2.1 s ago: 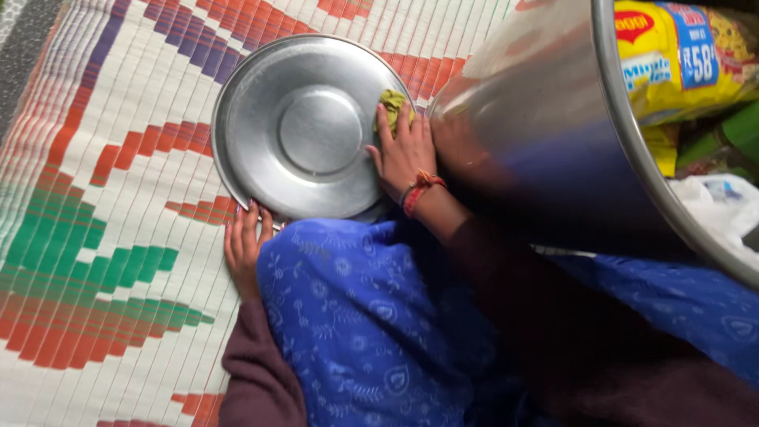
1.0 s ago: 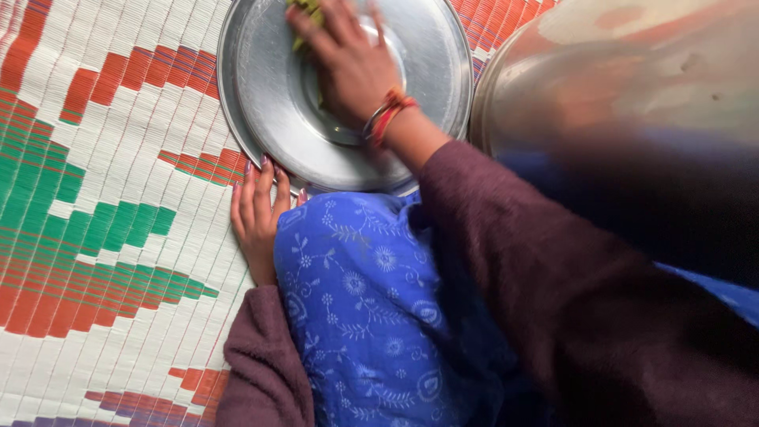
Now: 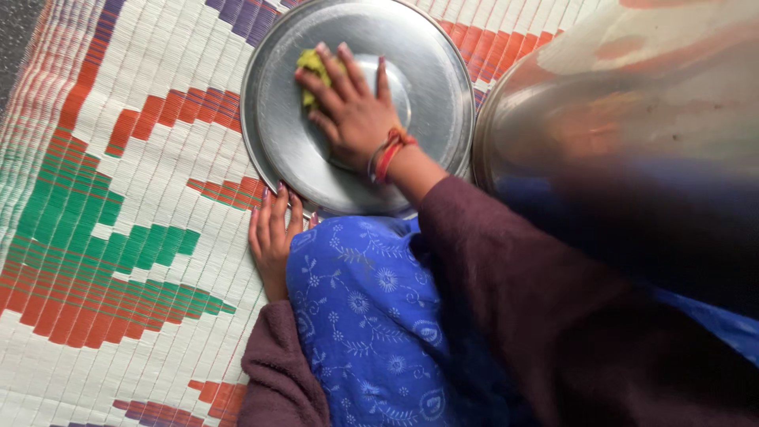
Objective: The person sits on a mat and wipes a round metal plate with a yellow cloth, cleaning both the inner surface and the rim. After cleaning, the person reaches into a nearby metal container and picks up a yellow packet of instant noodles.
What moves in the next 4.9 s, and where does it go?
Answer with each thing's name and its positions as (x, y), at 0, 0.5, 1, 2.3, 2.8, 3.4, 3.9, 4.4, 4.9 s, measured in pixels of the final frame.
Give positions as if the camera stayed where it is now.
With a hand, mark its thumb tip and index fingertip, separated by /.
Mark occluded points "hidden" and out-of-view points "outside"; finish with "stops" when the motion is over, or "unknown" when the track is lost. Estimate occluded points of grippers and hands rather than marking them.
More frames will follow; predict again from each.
round metal plate: (358, 109) (357, 107) (359, 118) (359, 113) (360, 113) (363, 125) (354, 143) (318, 179) (309, 258)
yellow cloth: (312, 71) (403, 106) (406, 131) (349, 20) (421, 125) (427, 183) (413, 177) (394, 175) (399, 179)
left hand: (313, 214)/(295, 194) (314, 211)/(295, 192) (292, 206)/(287, 184) (333, 203)/(281, 144) (334, 198)/(281, 138) (324, 190)/(283, 132) (282, 224)/(282, 176) (259, 286)/(277, 232) (312, 364)/(301, 320)
right hand: (313, 116)/(300, 71) (389, 147)/(394, 98) (419, 183)/(403, 139) (344, 52)/outside (413, 130)/(450, 99) (432, 188)/(452, 153) (414, 203)/(429, 185) (398, 204)/(413, 181) (401, 212)/(409, 189)

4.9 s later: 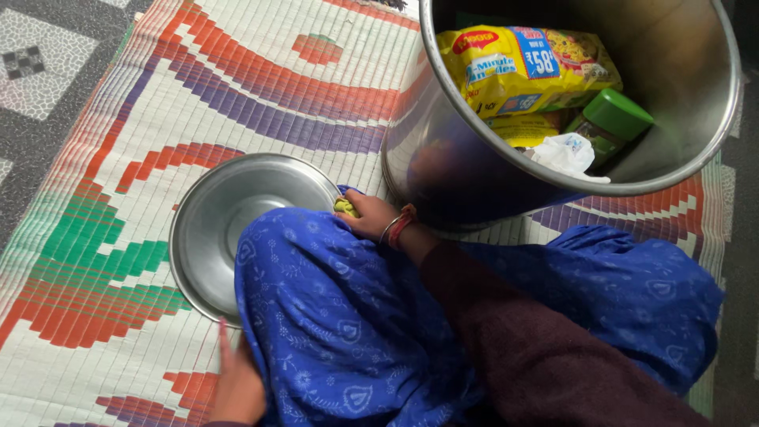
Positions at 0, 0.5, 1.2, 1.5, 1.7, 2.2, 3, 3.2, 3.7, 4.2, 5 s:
round metal plate: (257, 238) (251, 246) (230, 235) stops
yellow cloth: (345, 208) (345, 203) (392, 234) (431, 248) (470, 262) (456, 262) stops
large steel container: (557, 109) (557, 109) (557, 109) (557, 109) (528, 88) (512, 93) (537, 115) (560, 120) (550, 92) (566, 87) (566, 87)
yellow instant noodle packet: (529, 68) (529, 68) (529, 68) (529, 68) (529, 68) (529, 68) (529, 68) (529, 68) (529, 68) (529, 68) (549, 83)
left hand: (272, 350)/(261, 310) (224, 330)/(226, 283) (352, 222)/(328, 177) (466, 219)/(436, 158) (518, 204)/(469, 145) (473, 45)/outside (438, 101)/(424, 39) (457, 89)/(451, 25) (447, 46)/outside (507, 110)/(520, 1) (536, 133)/(519, 59)
right hand: (336, 217)/(344, 204) (335, 210)/(344, 200) (398, 237)/(401, 228) (458, 259)/(445, 243) (541, 237)/(531, 220) (658, 21)/outside (708, 77)/(710, 57) (725, 100)/(733, 84) (688, 65)/(695, 55) (569, 117)/(564, 39) (566, 126)/(545, 48)

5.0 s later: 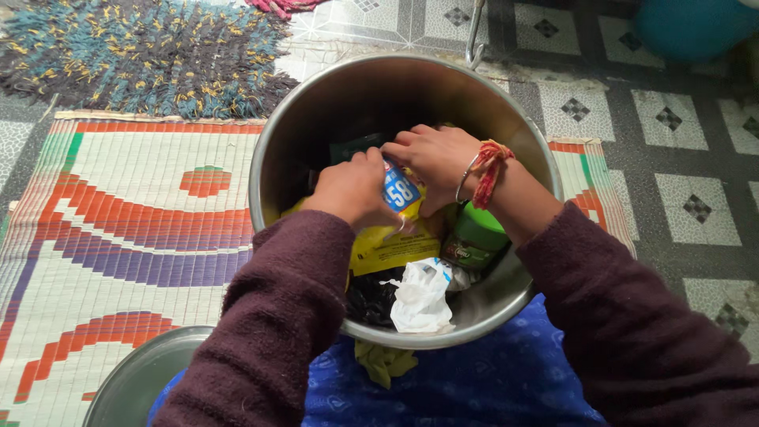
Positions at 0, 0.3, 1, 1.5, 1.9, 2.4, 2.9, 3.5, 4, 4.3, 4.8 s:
yellow instant noodle packet: (397, 190) (400, 195) (418, 198) (422, 163) (393, 161) (383, 174) (364, 216) (369, 229) (299, 259) (251, 261) (260, 272)
left hand: (403, 235)/(371, 167) (423, 200)/(406, 164) (454, 198)/(451, 168) (307, 153)/(302, 136) (254, 173)/(285, 152) (231, 200)/(265, 180) (188, 211)/(236, 182) (207, 235)/(227, 215) (134, 309)/(173, 275) (137, 352)/(162, 304) (119, 385)/(209, 323)
right hand: (428, 220)/(387, 155) (437, 211)/(385, 149) (514, 81)/(488, 73) (555, 92)/(492, 109) (552, 106)/(491, 115) (535, 127)/(500, 138) (504, 124)/(463, 152) (505, 141)/(466, 146) (448, 131)/(416, 146) (377, 179)/(368, 137) (287, 221)/(352, 115)

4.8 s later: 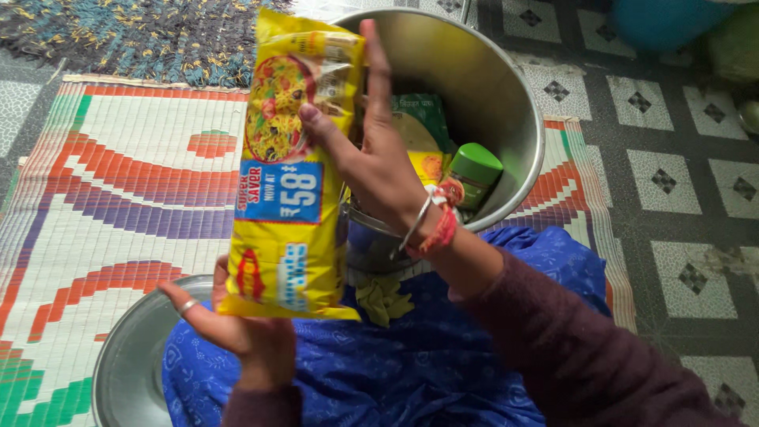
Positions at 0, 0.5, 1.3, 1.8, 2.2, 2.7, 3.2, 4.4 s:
yellow instant noodle packet: (292, 176) (285, 200) (257, 240) (246, 235) (250, 222) (254, 218) (254, 207) (258, 209)
left hand: (158, 288)/(235, 243) (275, 215)/(257, 165) (228, 249)/(247, 228) (235, 235)/(235, 215) (250, 225)/(237, 205) (253, 224)/(230, 202) (268, 234)/(241, 203) (281, 268)/(269, 238)
right hand: (318, 126)/(373, 39) (284, 123)/(297, 51) (248, 259)/(255, 185) (245, 238)/(248, 184) (251, 220)/(250, 182) (257, 214)/(271, 192) (275, 223)/(269, 192) (287, 266)/(276, 237)

